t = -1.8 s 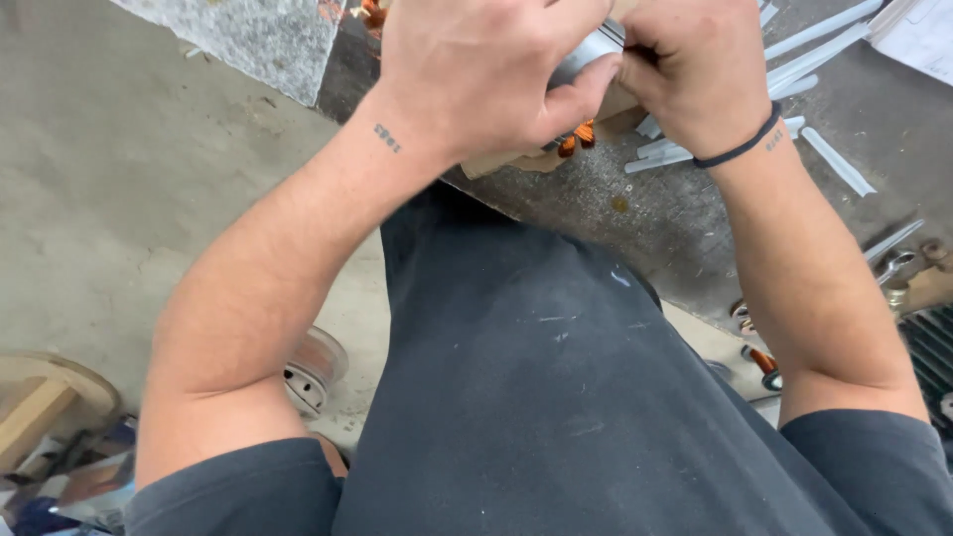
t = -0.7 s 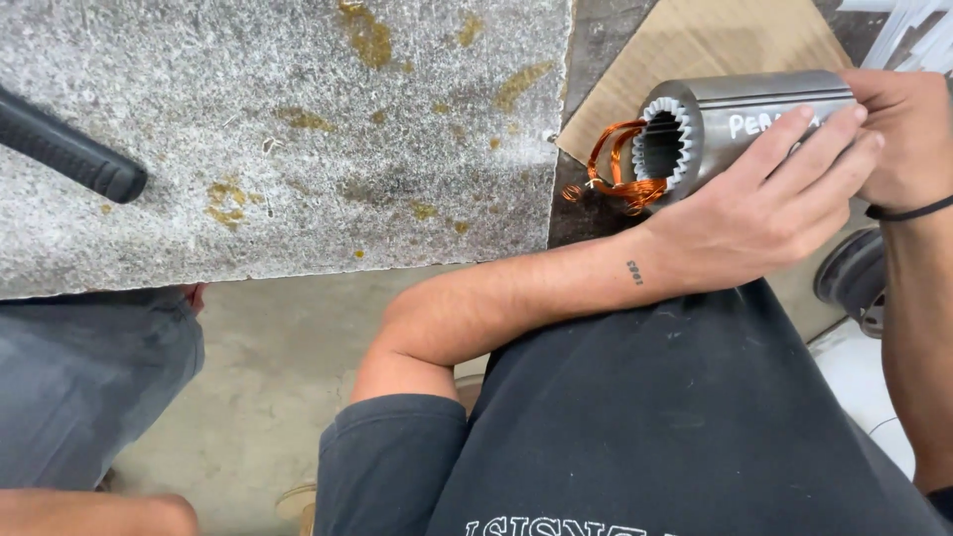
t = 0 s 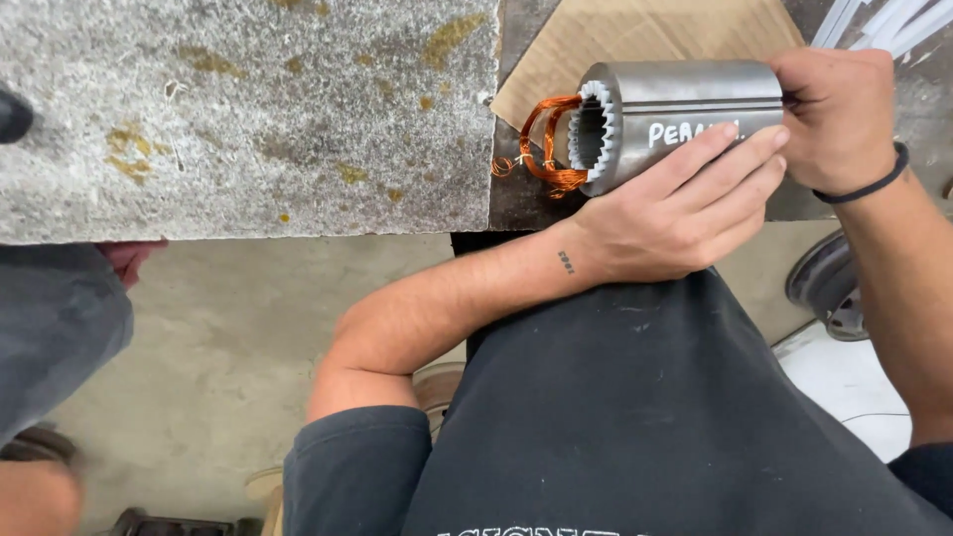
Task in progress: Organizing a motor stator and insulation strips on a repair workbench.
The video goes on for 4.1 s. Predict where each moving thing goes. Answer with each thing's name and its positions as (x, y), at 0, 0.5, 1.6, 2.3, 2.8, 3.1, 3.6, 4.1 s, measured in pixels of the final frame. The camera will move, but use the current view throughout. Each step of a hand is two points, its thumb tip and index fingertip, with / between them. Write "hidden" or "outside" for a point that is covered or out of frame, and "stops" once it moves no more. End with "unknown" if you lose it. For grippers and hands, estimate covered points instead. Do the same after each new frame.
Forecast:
metal motor stator with copper windings: (677, 122) (668, 150) (751, 89) (722, 95) (723, 105) (714, 101) (712, 86) (717, 91)
left hand: (761, 210)/(763, 185) (720, 290)/(736, 270) (693, 126)/(684, 52) (679, 162)/(661, 181) (694, 171)/(661, 186) (695, 170)/(650, 192) (703, 175)/(663, 190) (715, 180)/(663, 193)
right hand: (766, 99)/(783, 117) (682, 210)/(631, 64) (776, 133)/outside (730, 144)/(772, 160) (746, 153)/(745, 152) (736, 157)/(729, 154) (701, 180)/(750, 162) (727, 177)/(741, 150)

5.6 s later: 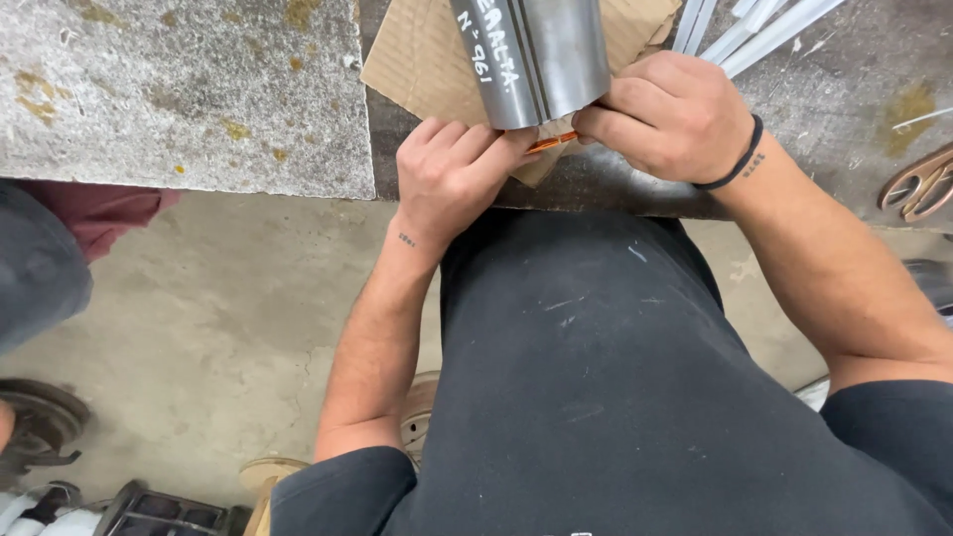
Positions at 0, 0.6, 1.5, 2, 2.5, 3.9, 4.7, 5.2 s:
metal motor stator with copper windings: (532, 57) (536, 45) (525, 48) (530, 46) (533, 42) (516, 57) (487, 67) (501, 77)
left hand: (544, 146)/(523, 135) (517, 122)/(517, 134) (529, 142)/(536, 128) (539, 140)/(538, 133) (545, 133)/(527, 130) (498, 212)/(515, 193) (470, 139)/(468, 147) (454, 142)/(459, 145)
right hand: (588, 114)/(582, 117) (592, 97)/(603, 109) (568, 130)/(570, 123) (565, 135)/(565, 124) (563, 131)/(585, 112) unknown

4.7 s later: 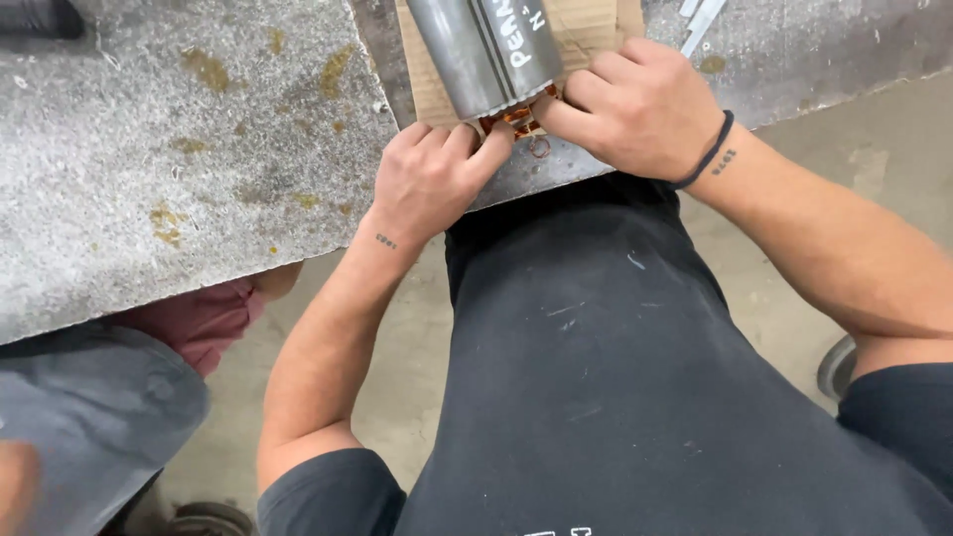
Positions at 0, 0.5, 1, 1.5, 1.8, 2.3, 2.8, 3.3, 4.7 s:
metal motor stator with copper windings: (485, 51) (500, 53) (497, 51) (507, 52) (501, 47) (503, 41) (481, 45) (496, 15) (521, 11)
left hand: (492, 120)/(492, 129) (477, 123)/(483, 129) (503, 118)/(511, 107) (510, 116)/(502, 117) (498, 116)/(505, 115) (511, 118)/(519, 116) (483, 148)/(470, 131) (474, 148)/(451, 113) (411, 38)/(414, 6)
right hand: (562, 81)/(555, 100) (535, 121)/(567, 93) (542, 94)/(547, 97) (551, 114)/(553, 94) (549, 114)/(548, 96) (556, 103)/(557, 100) unknown

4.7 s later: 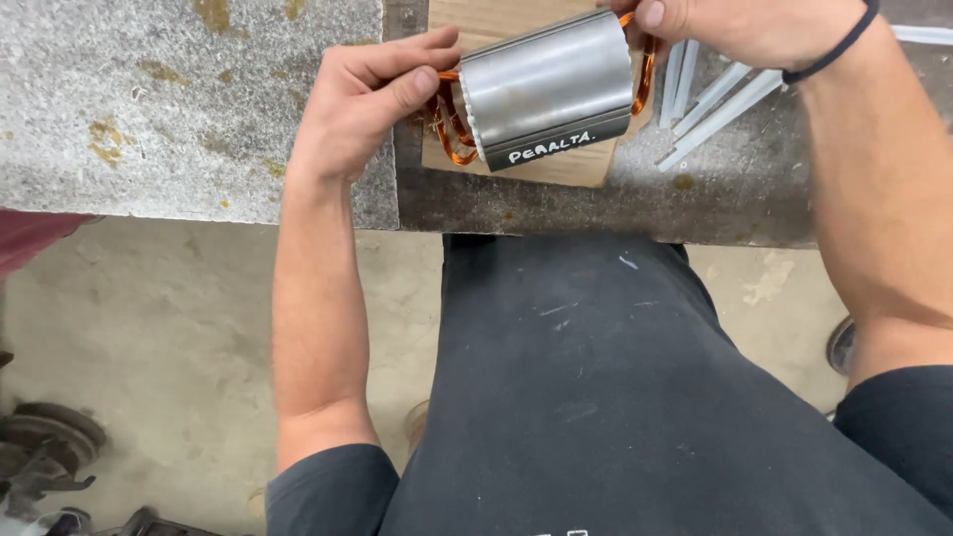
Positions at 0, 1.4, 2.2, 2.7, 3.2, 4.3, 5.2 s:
metal motor stator with copper windings: (546, 89) (552, 131) (550, 148) (551, 126) (551, 107) (552, 54) (556, 53)
left hand: (440, 81)/(452, 50) (449, 96)/(469, 86) (439, 129)/(454, 113) (447, 92)/(458, 56) (480, 173)/(467, 128) (492, 126)/(457, 95) (472, 123)/(461, 82)
right hand: (641, 18)/(620, 17) (643, 82)/(635, 88) (645, 100)/(633, 89) (643, 90)/(644, 71) (595, 142)/(625, 126) (600, 105)/(663, 105) (629, 103)/(645, 76)

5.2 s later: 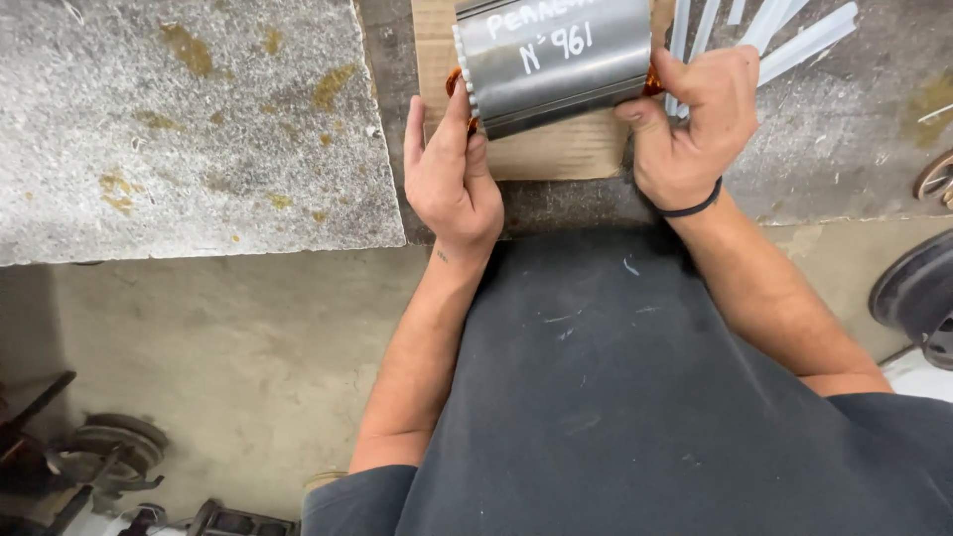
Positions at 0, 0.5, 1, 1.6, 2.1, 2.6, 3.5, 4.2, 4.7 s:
metal motor stator with copper windings: (554, 57) (561, 65) (557, 64) (559, 78) (562, 105) (561, 135) (555, 121) (553, 159) (550, 165)
left hand: (472, 138)/(457, 98) (520, 144)/(462, 97) (507, 134)/(466, 95) (505, 151)/(470, 126) (498, 196)/(473, 136) (457, 94)/(437, 106) (475, 48)/(516, 54) (477, 94)/(505, 99) (473, 91)/(465, 119)
right hand: (637, 102)/(652, 69) (612, 120)/(657, 51) (609, 106)/(654, 78) (600, 137)/(667, 131) (608, 191)/(660, 135) (656, 73)/(645, 66) (609, 53)/(586, 57) (596, 76)/(570, 86) (584, 70)/(589, 83)

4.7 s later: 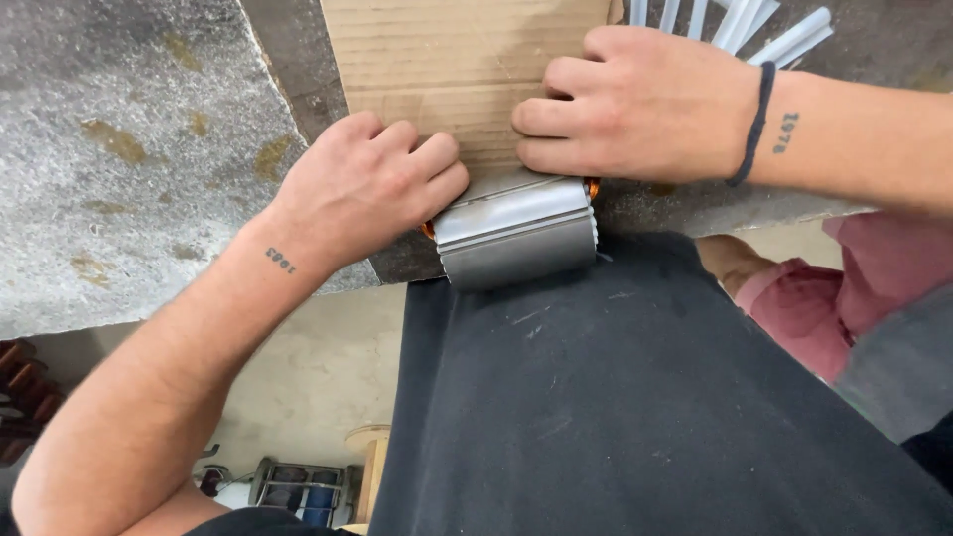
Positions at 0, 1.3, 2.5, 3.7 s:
metal motor stator with copper windings: (515, 229) (506, 216) (509, 203) (507, 190)
left hand: (424, 157)/(420, 189) (391, 185)/(413, 176) (498, 275)/(408, 183) (475, 266)/(430, 235)
right hand: (540, 126)/(547, 139) (573, 148)/(571, 129) (546, 271)/(589, 124) (554, 238)/(596, 193)

